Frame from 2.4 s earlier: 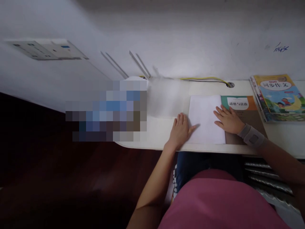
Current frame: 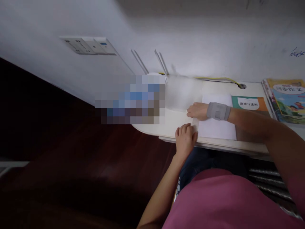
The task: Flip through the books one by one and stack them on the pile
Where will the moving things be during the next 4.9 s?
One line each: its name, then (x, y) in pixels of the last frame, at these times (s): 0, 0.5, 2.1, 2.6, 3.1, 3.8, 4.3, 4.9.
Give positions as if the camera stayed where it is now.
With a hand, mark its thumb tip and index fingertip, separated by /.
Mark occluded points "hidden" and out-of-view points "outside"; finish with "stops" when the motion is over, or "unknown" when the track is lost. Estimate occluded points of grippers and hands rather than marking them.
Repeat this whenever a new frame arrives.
green illustrated textbook: (233, 120) (236, 120) (248, 120) (241, 121) (241, 119) (237, 121) (236, 120) (240, 115)
left hand: (195, 132)/(193, 127) (187, 111)/(198, 101) (256, 115)/(250, 101) (250, 102)/(243, 92) (254, 107)/(246, 93) (249, 114)/(242, 102) (256, 139)/(258, 127) (245, 164)/(259, 147)
right hand: (193, 118)/(190, 118) (209, 100)/(205, 104) (274, 121)/(264, 118) unknown

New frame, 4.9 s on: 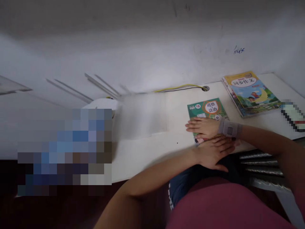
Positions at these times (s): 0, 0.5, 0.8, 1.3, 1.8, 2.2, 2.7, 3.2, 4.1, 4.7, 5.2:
green illustrated textbook: (211, 121) (211, 123) (210, 123) (213, 124) (214, 127) (215, 129) (210, 126) (247, 102) (249, 89) (252, 91) (252, 91)
left hand: (228, 173)/(235, 148) (228, 171)/(235, 147) (228, 171)/(236, 148) (217, 133)/(216, 125) (201, 138)/(195, 126) (207, 143)/(203, 133) (203, 144)/(198, 134) (234, 117)/(229, 109) (241, 101)/(241, 98) (225, 112)/(227, 102) (167, 123)/(159, 114)
right hand: (195, 137)/(186, 132) (190, 108)/(186, 102) (214, 132)/(207, 122) (216, 112)/(217, 103) (234, 138)/(230, 127) (234, 138)/(231, 127) (230, 129)/(225, 121) (270, 116)/(272, 108) unknown

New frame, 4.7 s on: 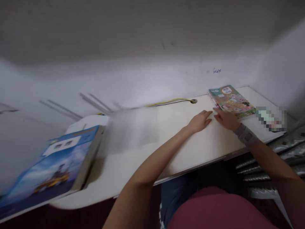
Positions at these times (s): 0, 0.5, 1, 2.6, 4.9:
blue physics textbook: (52, 167) (52, 167) (52, 167) (52, 167) (84, 141)
clear plastic book cover: (132, 128) (131, 130) (130, 131) (185, 139) (169, 144)
left hand: (210, 120)/(212, 112) (158, 135)/(150, 128) (143, 136)/(142, 132) (165, 150)/(164, 140) (68, 169)/(63, 163)
right hand: (215, 115)/(213, 108) (192, 138)/(189, 129) (192, 138)/(190, 129) (212, 144)/(208, 131) (187, 160)/(181, 147)

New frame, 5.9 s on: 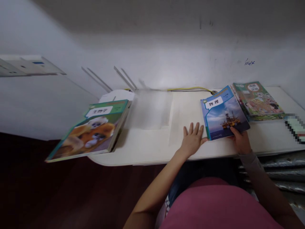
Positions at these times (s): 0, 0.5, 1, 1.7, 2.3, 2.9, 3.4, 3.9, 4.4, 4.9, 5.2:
blue physics textbook: (224, 114) hidden hidden (190, 105) (183, 123) (182, 122) (182, 122) (181, 122) (182, 118) (194, 120) (193, 122)
clear plastic book cover: (193, 122) (189, 123) (188, 131) (174, 135) (171, 143) (171, 143) (171, 143) hidden hidden hidden hidden
left hand: (207, 139)/(204, 127) (204, 138)/(198, 126) (182, 129)/(177, 120) (167, 134)/(169, 125) (160, 136)/(166, 124) (157, 139)/(161, 132) (154, 141)/(159, 132) (159, 138)/(159, 127) (205, 133)/(192, 114) (223, 141)/(219, 126) (224, 143)/(222, 128)

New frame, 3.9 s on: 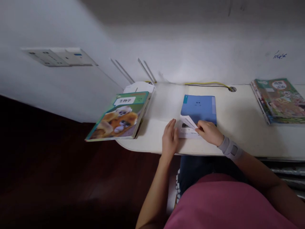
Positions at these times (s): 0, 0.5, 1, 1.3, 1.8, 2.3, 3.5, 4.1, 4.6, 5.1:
blue physics textbook: (198, 116) (204, 112) (211, 116) (210, 117) (210, 117) (211, 118) hidden (213, 119) stops
left hand: (177, 130)/(177, 119) (227, 130)/(218, 108) (241, 140)/(237, 124) (240, 142)/(239, 126) (244, 145)/(244, 131) (247, 146)/(246, 131) unknown
right hand: (197, 129)/(198, 132) (213, 123)/(216, 128) (239, 140)/(241, 138) (242, 144)/(244, 131) (245, 145)/(247, 132) (247, 143)/(249, 131) (253, 140)/(254, 129) (253, 140)/(254, 129) (253, 133)/(253, 123) (247, 133)/(250, 121)

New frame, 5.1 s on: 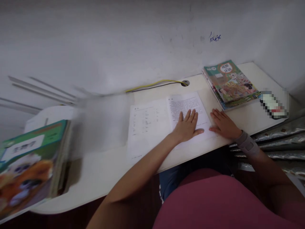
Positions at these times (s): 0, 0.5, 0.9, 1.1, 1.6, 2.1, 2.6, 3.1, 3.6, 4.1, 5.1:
blue physics textbook: (170, 127) (171, 127) (172, 127) (172, 127) (173, 126) (174, 125) (174, 125) (174, 125) (175, 125) (176, 124) (179, 123)
right hand: (208, 129)/(210, 114) (208, 130)/(209, 114) (208, 129)/(210, 114) (208, 130)/(210, 114) (208, 129)/(209, 114) (213, 132)/(210, 120) stops

